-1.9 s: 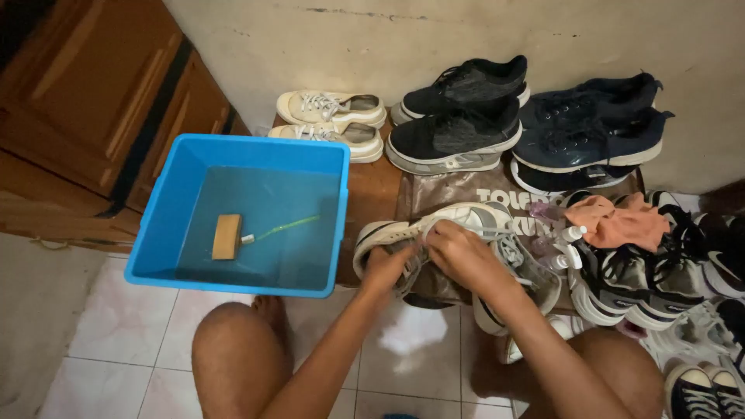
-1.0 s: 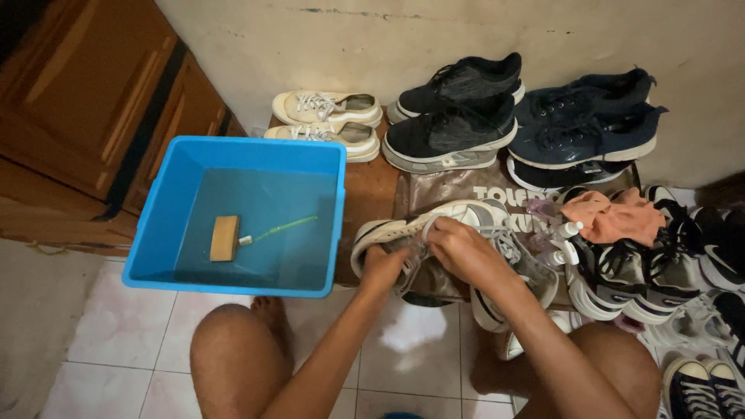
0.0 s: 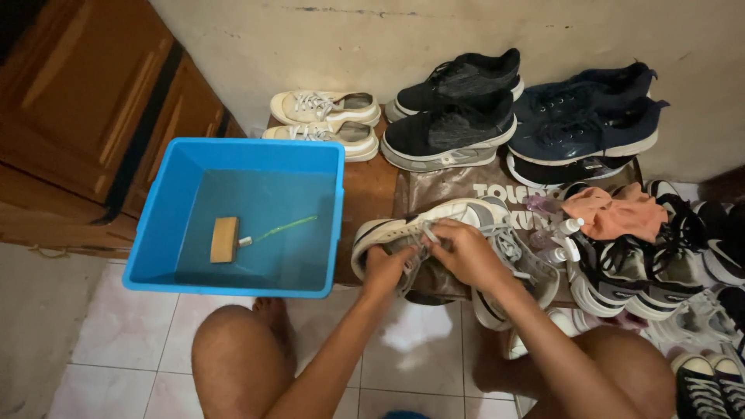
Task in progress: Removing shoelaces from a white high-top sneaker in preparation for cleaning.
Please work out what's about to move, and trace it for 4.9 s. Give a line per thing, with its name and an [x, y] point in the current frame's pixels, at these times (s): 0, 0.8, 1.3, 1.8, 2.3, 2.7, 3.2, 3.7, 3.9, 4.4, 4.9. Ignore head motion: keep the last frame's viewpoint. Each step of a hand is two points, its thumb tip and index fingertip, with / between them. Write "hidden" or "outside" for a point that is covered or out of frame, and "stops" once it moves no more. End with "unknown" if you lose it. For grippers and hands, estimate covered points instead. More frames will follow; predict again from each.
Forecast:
left hand: [425, 244]/[397, 243] [424, 244]/[393, 243] [427, 252]/[397, 247] [429, 256]/[396, 247] [415, 255]/[409, 249] [424, 259]/[407, 246] [417, 251]/[397, 239] [421, 257]/[401, 248] [416, 249]/[395, 244] [417, 252]/[412, 249] [407, 250]/[407, 262]

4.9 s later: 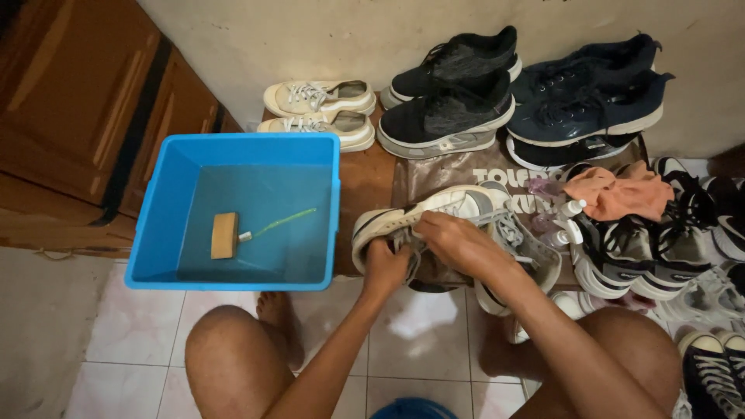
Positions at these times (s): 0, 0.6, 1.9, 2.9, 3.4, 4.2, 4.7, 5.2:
left hand: [403, 239]/[403, 251] [409, 239]/[410, 238] [414, 240]/[415, 249] [413, 236]/[412, 250] [411, 245]/[410, 238] [411, 243]/[412, 252] [417, 235]/[415, 243] [408, 233]/[412, 238]

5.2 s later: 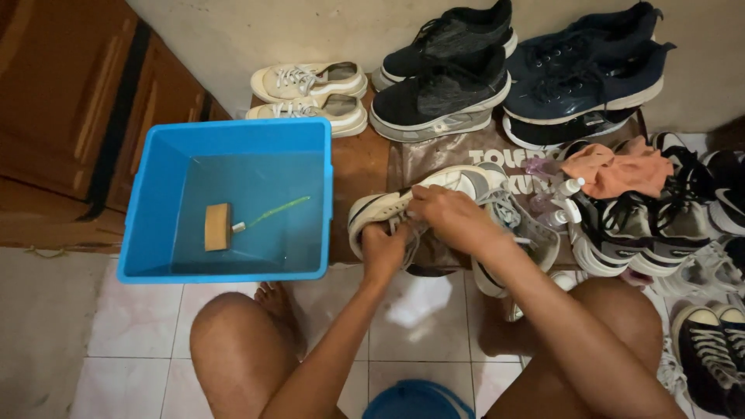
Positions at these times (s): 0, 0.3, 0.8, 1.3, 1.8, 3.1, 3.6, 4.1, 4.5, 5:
white and grey high-top sneaker: [411, 201] [410, 201] [411, 203] [412, 199] [417, 195] stops
right hand: [428, 210]/[419, 216] [426, 220]/[419, 221] [416, 220]/[420, 222] [421, 208]/[416, 209] [424, 209]/[425, 212] [418, 211]/[425, 208] [416, 208]/[423, 212] [414, 205]/[428, 213] [419, 206]/[428, 212] [413, 202]/[420, 203]

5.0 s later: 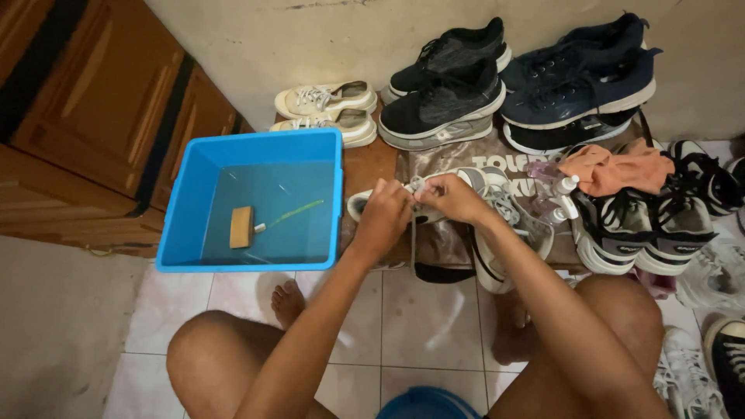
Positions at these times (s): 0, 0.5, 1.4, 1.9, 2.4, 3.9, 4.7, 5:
white and grey high-top sneaker: [419, 192] [418, 190] [418, 191] [417, 191] [418, 190] [425, 192] [557, 330] [551, 324]
left hand: [413, 206]/[410, 208] [411, 205]/[411, 206] [413, 206]/[412, 206] [411, 204]/[411, 205] [412, 205]/[412, 206] [425, 216]/[396, 195] [549, 330]/[551, 302] [551, 326]/[550, 302]
right hand: [415, 201]/[421, 203] [420, 201]/[422, 205] [424, 204]/[426, 208] [421, 200]/[425, 202] [427, 202]/[429, 204] [464, 187]/[457, 187] [588, 333]/[570, 329] [590, 333]/[580, 323]

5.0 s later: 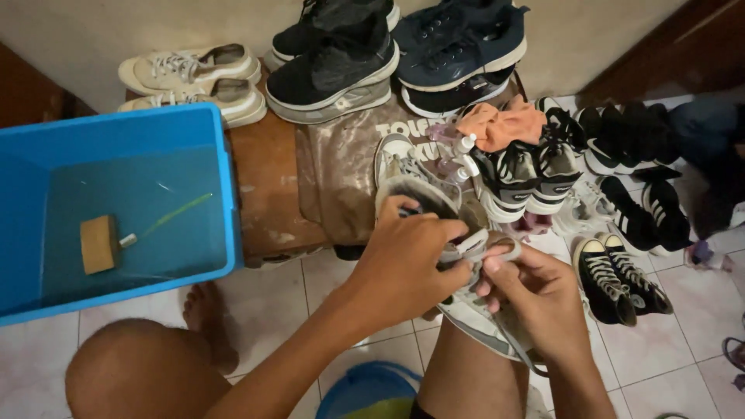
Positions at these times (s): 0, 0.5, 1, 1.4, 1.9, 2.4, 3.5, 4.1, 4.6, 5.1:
left hand: [463, 266]/[459, 244] [460, 259]/[454, 245] [458, 262]/[444, 259] [456, 259]/[450, 251] [458, 268]/[455, 240] [458, 266]/[452, 246] [459, 267]/[446, 258] [454, 266]/[445, 258] [455, 264]/[447, 256] [459, 267]/[452, 254]
right hand: [492, 265]/[483, 258] [485, 259]/[479, 259] [482, 266]/[480, 259] [472, 275]/[470, 263] [478, 267]/[470, 263] [478, 267]/[471, 260] [480, 269]/[477, 255] [480, 266]/[480, 259] [476, 267]/[471, 256] [473, 272]/[474, 271]

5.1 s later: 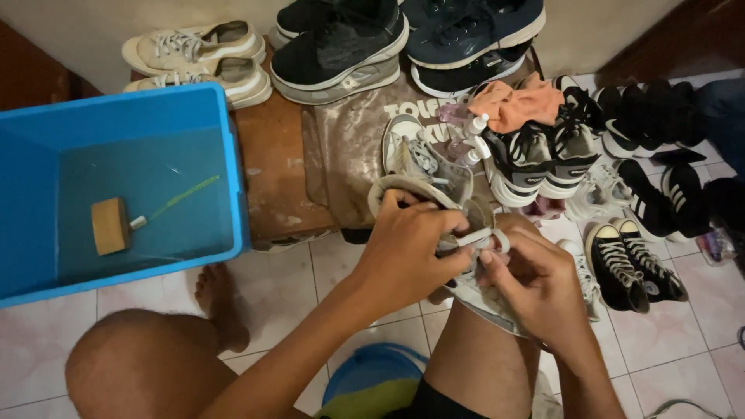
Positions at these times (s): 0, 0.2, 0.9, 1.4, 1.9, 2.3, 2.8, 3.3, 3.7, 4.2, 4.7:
white and grey high-top sneaker: [459, 254] [460, 252] [460, 253] [456, 251] [454, 251] [456, 255] [457, 259] [450, 252] [431, 254] [390, 138] [344, 135]
left hand: [467, 254]/[459, 241] [473, 249]/[451, 245] [472, 252]/[464, 235] [462, 258]/[460, 231] [464, 257]/[457, 239] [462, 256]/[457, 237] [459, 262]/[458, 237] [482, 264]/[444, 256] [441, 247]/[431, 266] [325, 193]/[361, 163] [279, 167]/[310, 148]
right hand: [481, 260]/[481, 259] [483, 252]/[480, 242] [486, 259]/[480, 260] [501, 267]/[547, 243] [480, 266]/[482, 260] [481, 260]/[478, 260] [481, 259]/[480, 257] [483, 269]/[486, 249] [473, 258]/[487, 226] [367, 205]/[375, 182] [328, 186]/[327, 177]

